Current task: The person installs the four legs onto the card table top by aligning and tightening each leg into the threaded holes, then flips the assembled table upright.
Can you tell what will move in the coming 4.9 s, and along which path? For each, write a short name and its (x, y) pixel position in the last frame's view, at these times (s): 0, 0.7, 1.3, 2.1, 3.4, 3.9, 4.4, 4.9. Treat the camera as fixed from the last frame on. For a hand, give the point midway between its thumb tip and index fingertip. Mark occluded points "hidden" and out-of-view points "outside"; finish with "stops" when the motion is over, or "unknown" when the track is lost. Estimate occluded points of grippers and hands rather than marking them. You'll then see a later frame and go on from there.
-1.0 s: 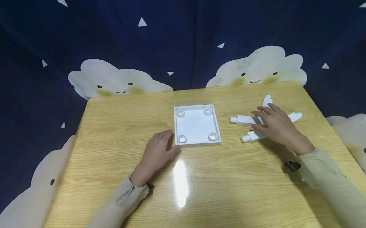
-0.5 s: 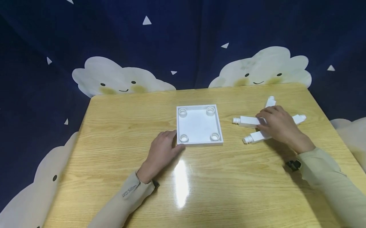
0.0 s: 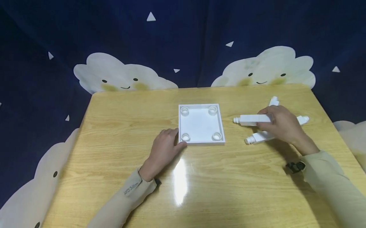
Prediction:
white square table leg: (255, 120) (237, 93) (189, 92) (185, 95) (184, 98) stops
right hand: (260, 120) (243, 86) (190, 88) (184, 93) (183, 94) (182, 92) (185, 93) (184, 95)

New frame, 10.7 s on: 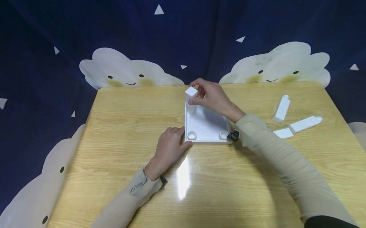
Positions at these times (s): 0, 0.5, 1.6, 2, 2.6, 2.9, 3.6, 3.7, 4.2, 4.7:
right hand: (192, 95) (194, 94) (194, 97) (192, 95) (195, 95) (196, 97) (196, 97) (196, 97) (197, 96) (210, 97)

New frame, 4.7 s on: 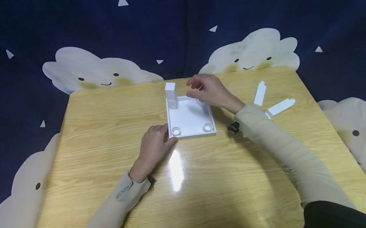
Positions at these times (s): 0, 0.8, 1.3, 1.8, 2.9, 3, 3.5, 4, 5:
white square table leg: (260, 95) (260, 95) (260, 95) (260, 95) (258, 96) (258, 96) (259, 97) (258, 98) (247, 95)
right hand: (189, 90) (217, 87) (230, 86) (239, 87) (259, 94) (260, 93) (262, 97) (260, 99) (251, 93)

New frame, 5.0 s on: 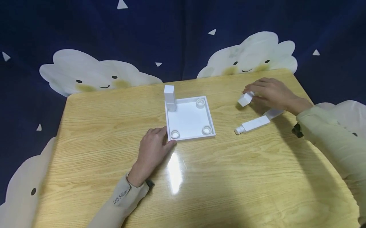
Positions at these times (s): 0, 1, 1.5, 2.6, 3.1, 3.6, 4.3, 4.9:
white square table leg: (248, 98) (222, 87) (212, 84) (203, 92) stops
right hand: (250, 95) (225, 85) (215, 85) (207, 92) (206, 94) (207, 95) (205, 94) (208, 94)

